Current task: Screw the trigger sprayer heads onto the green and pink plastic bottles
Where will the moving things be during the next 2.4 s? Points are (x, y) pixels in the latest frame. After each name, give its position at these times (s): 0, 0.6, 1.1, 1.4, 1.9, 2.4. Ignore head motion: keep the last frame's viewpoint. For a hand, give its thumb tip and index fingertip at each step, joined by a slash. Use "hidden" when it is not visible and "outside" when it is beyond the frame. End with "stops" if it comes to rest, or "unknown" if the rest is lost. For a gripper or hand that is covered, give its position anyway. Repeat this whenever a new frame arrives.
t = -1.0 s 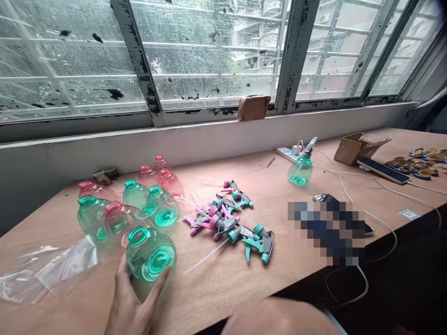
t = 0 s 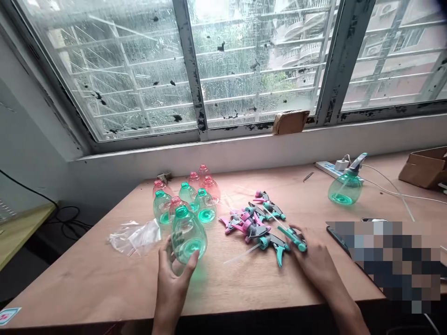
green plastic bottle: (189, 235) (231, 265) (228, 265) (228, 265) (230, 264) (247, 259)
green and grey trigger sprayer head: (295, 238) (286, 236) (330, 244) (329, 245) (337, 246) (300, 248)
left hand: (196, 247)/(176, 233) (235, 281)/(216, 246) (212, 257)/(211, 243) (212, 257)/(218, 249) (214, 253)/(220, 244) (240, 267)/(231, 237)
right hand: (290, 236)/(287, 228) (282, 235)/(276, 222) (313, 238)/(305, 238) (315, 235)/(312, 245) (317, 235)/(313, 245) (284, 262)/(279, 244)

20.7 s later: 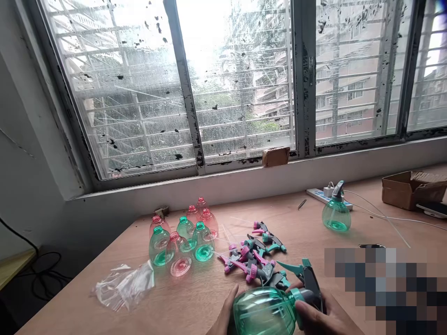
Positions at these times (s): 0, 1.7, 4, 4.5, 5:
right hand: (299, 300)/(288, 294) (297, 298)/(289, 289) (299, 302)/(286, 294) (298, 303)/(289, 295) (293, 294)/(296, 305)

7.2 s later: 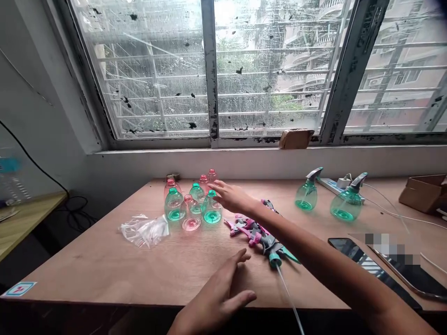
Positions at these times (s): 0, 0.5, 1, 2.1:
green plastic bottle: (212, 208) (245, 227) (245, 256) (237, 251)
green and grey trigger sprayer head: (278, 252) (278, 252) hidden (295, 235)
left hand: (253, 299)/(247, 250) (234, 259)/(237, 255) (242, 265)/(233, 236) (232, 252)/(226, 237)
right hand: (214, 199)/(208, 188) (265, 226)/(259, 220) (280, 251)/(276, 242) (299, 240)/(298, 235)

